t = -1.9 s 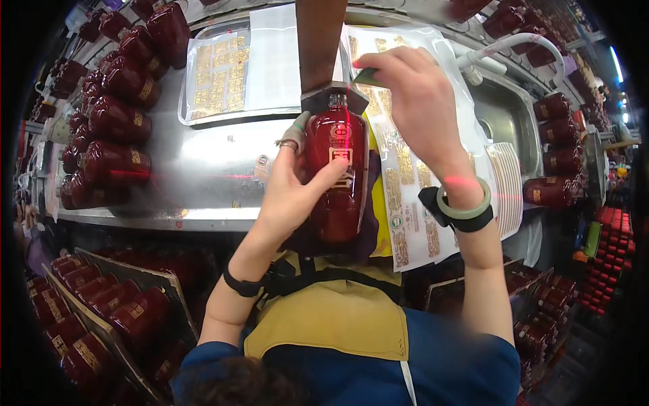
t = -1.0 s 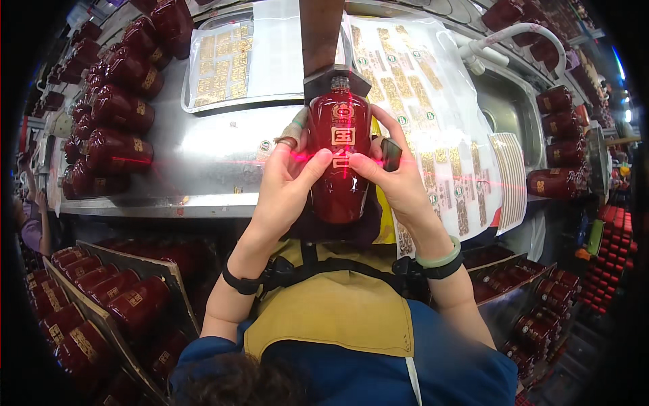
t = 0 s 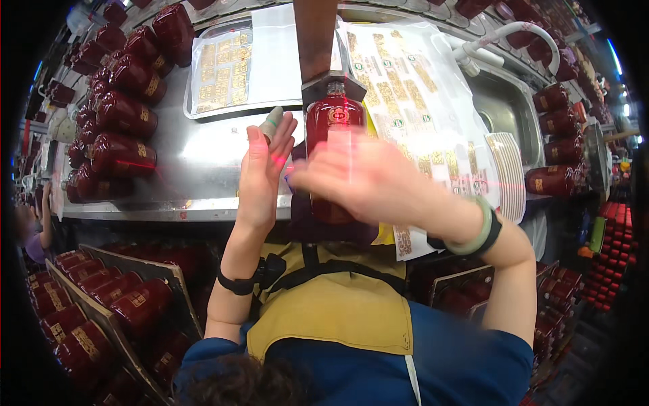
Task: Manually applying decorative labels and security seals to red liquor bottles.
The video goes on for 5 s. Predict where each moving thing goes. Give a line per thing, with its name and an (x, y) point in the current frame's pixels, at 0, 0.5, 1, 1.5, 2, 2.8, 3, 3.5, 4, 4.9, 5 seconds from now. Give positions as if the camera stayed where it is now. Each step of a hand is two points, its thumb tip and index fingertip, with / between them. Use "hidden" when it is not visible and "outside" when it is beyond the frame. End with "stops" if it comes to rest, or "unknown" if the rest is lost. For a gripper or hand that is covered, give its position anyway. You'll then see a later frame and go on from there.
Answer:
dark green squeegee card: (376, 176) (363, 201) (391, 105) hidden hidden hidden hidden (449, 149) (418, 194) (397, 178) (397, 177)
gold decal strip with round green emblem: (413, 59) (413, 59) (413, 59) (413, 59) (413, 59) (461, 85) (481, 98) (398, 133) (345, 202) (339, 181) (338, 180)
left hand: (248, 128)/(280, 113) (333, 188)/(343, 125) (335, 147)/(322, 100) (292, 123)/(317, 97) (303, 161)/(317, 105) (277, 154)/(290, 109) (354, 139)/(352, 87) (404, 135)/(397, 100) (305, 199)/(301, 166) (309, 178)/(303, 161) (309, 177)/(303, 161)
right hand: (325, 174)/(310, 165) (379, 202)/(376, 194) (392, 119)/(392, 102) (352, 209)/(331, 206) (448, 54)/(451, 40) (489, 96)/(494, 98) (492, 92)/(493, 88) (404, 173)/(409, 126) (383, 205)/(390, 201) (368, 177)/(372, 177) (368, 177)/(372, 177)

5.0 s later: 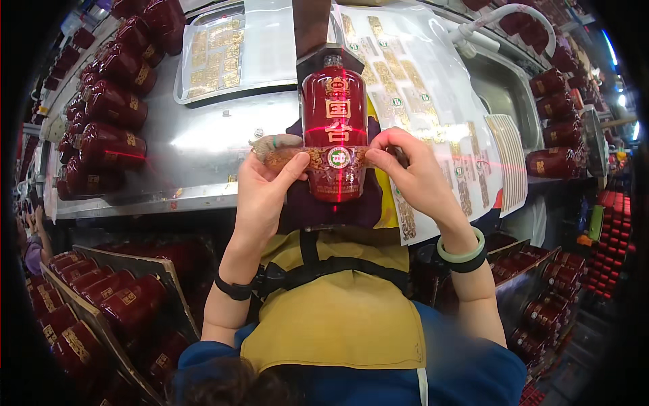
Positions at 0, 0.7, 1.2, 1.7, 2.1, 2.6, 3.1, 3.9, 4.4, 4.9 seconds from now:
dark green squeegee card: (399, 155) (397, 156) (396, 156) (397, 158) (404, 166) (397, 159) (394, 158) (388, 156) (381, 158) (380, 149)
left hand: (305, 157)/(299, 141) (304, 156)/(301, 141) (305, 156)/(299, 140) (307, 155)/(301, 139) (307, 159)/(298, 140) (306, 156)/(301, 137) (334, 197)/(300, 143) (328, 190)/(306, 141) (323, 196)/(304, 147) (352, 199)/(369, 151)
right hand: (368, 155)/(372, 156) (367, 154)/(373, 155) (366, 154)/(374, 156) (365, 155)/(372, 156) (386, 142)/(387, 126) (407, 146)/(394, 131) (334, 202)/(373, 124) (356, 157)/(369, 126) (348, 158)/(359, 127) (392, 136)/(385, 120)

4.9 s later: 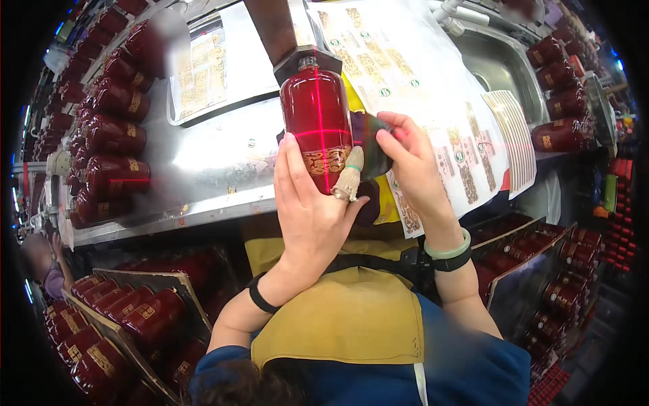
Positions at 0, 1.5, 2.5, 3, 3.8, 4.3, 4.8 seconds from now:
dark green squeegee card: (371, 144) (374, 147) (365, 186) (358, 150) (379, 152) (373, 151) (369, 162)
left hand: (349, 197)/(357, 149) (310, 173)/(300, 140) (346, 242)/(318, 170) (326, 188)/(288, 136) (323, 150)/(307, 128) (320, 151)/(307, 129) (333, 191)/(278, 132)
right hand: (382, 130)/(374, 114) (342, 172)/(346, 127) (361, 178)/(372, 154) (357, 186)/(346, 180) (341, 157)/(354, 131) (331, 161)/(351, 133) (377, 150)/(377, 129)

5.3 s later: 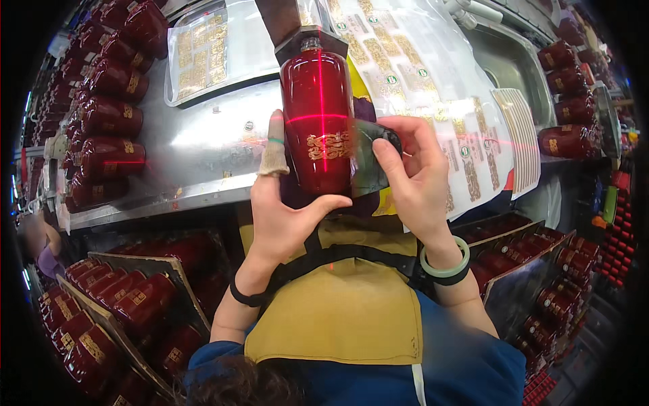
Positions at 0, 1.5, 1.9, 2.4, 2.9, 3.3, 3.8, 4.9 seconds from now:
dark green squeegee card: (372, 155) (385, 113) (403, 113) (392, 131) (378, 139) (379, 138) (381, 141) (391, 155)
left hand: (341, 189)/(282, 113) (338, 184)/(319, 130) (341, 184)/(338, 135) (318, 157)/(271, 111) (327, 141)/(314, 119) (326, 144)/(306, 112) (314, 160)/(290, 105) (332, 145)/(298, 103)
right hand: (375, 145)/(378, 126) (392, 104)/(392, 81) (413, 103)/(411, 82) (361, 129)/(374, 114) (339, 139)/(355, 128) (340, 140)/(356, 128) (342, 140)/(358, 128) (364, 141)/(368, 136)

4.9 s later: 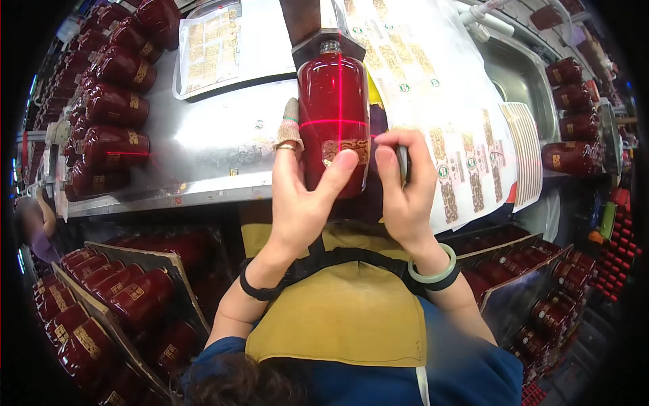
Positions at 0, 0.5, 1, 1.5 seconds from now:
dark green squeegee card: (402, 163) (388, 152) (402, 138) (364, 147)
left hand: (346, 150)/(312, 105) (351, 147)/(304, 100) (365, 207)/(341, 138) (334, 183)/(321, 137)
right hand: (376, 148)/(380, 144) (357, 143)/(371, 142) (406, 132)/(406, 103) (386, 155)/(381, 144)

